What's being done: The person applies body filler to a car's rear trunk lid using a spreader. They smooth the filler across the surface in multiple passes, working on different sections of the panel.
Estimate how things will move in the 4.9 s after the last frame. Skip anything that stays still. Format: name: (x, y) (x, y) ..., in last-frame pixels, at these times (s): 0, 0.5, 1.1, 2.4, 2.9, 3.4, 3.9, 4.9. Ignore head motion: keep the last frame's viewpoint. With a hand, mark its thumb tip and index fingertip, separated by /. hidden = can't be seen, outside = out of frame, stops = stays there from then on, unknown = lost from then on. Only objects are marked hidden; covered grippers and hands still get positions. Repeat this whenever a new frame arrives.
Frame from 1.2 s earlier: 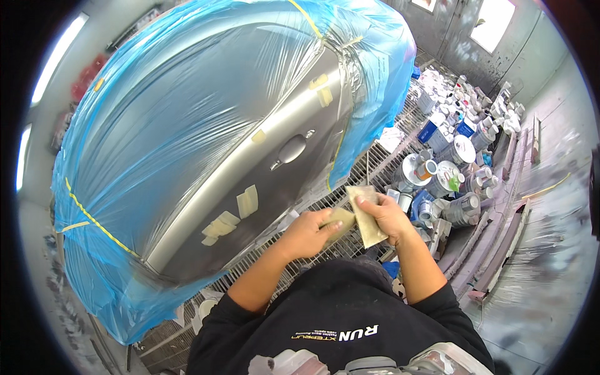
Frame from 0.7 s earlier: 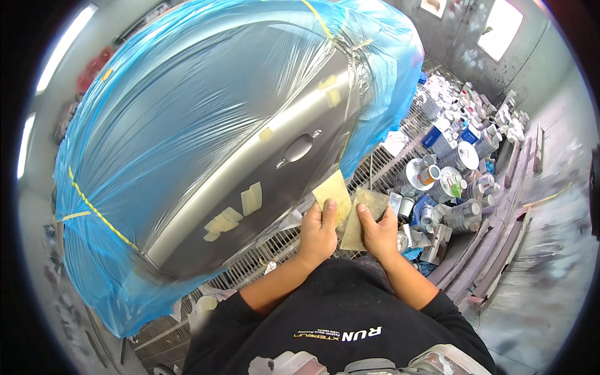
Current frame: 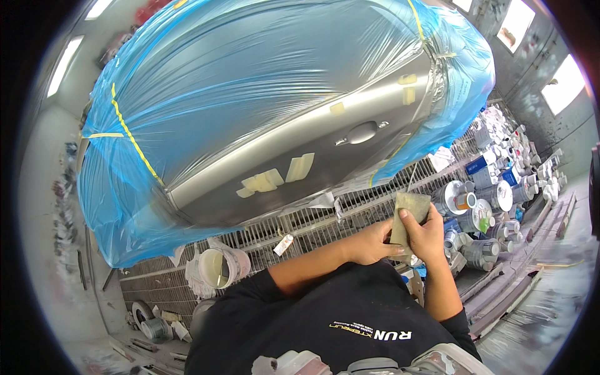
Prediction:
yellow filler spreader: hidden hidden (401, 270) (384, 199) (399, 233) (405, 223) hidden hidden
stained olive-beige filler spreader: (408, 223) (410, 229) (419, 231) (419, 234) (425, 228) (402, 250) (422, 284) (425, 289)
left hand: (403, 246)/(412, 229) (390, 211)/(410, 216) (408, 229)/(424, 238) (380, 191)/(387, 191) (410, 241)/(408, 232) (411, 224)/(406, 227) (377, 245)/(373, 240) (349, 247)/(344, 248)
right hand: (404, 211)/(410, 205) (417, 210)/(412, 207) (434, 215)/(421, 213) (426, 220)/(421, 220) (425, 220)/(426, 214) (411, 239)/(405, 235) (426, 285)/(425, 282) (423, 289)/(419, 292)

